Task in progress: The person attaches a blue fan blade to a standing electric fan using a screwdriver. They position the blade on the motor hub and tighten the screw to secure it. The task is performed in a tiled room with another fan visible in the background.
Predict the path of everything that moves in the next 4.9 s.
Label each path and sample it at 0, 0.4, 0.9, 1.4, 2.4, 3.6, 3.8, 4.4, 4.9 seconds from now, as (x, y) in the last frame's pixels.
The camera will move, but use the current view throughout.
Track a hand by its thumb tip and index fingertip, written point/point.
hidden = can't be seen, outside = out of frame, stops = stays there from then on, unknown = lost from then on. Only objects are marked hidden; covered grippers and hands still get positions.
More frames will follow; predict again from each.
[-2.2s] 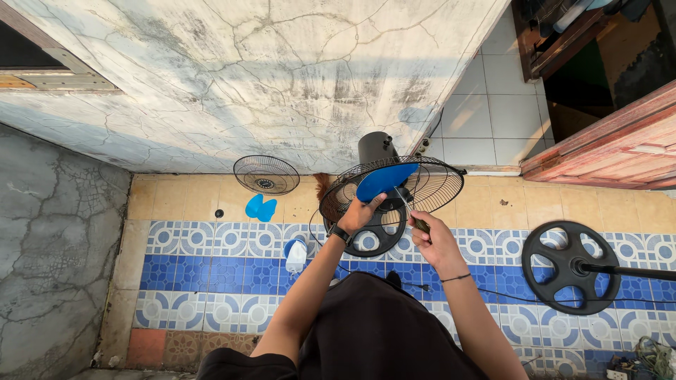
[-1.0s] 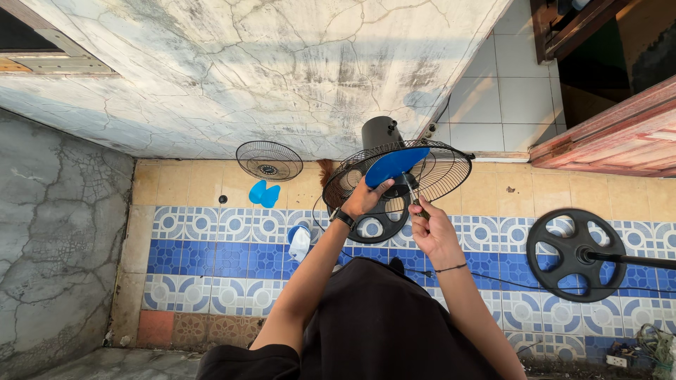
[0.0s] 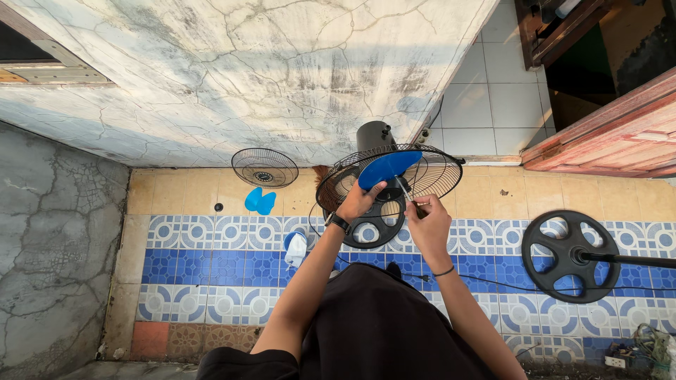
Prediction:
dark blue fan blade: (388, 168) (389, 167) (386, 166) (385, 164) (384, 164) (386, 169) (383, 168) (357, 178) (389, 205)
black-handled screwdriver: (409, 197) (406, 197) (405, 196) (407, 194) (404, 195) (420, 213) (428, 212) (419, 219) (417, 221)
left hand: (384, 182)/(384, 179) (386, 183)/(385, 187) (384, 183)/(383, 179) (383, 180)/(383, 179) (382, 179)/(382, 174) (377, 182)/(379, 173) (368, 177)/(371, 171) (349, 183)/(350, 179) (326, 214)/(323, 207)
right hand: (411, 202)/(417, 202) (408, 200)/(409, 205) (410, 200)/(412, 203) (407, 199)/(410, 200) (405, 201)/(409, 199) (423, 214)/(424, 217) (431, 218)/(422, 214) (423, 220)/(412, 216) (419, 222)/(408, 218)

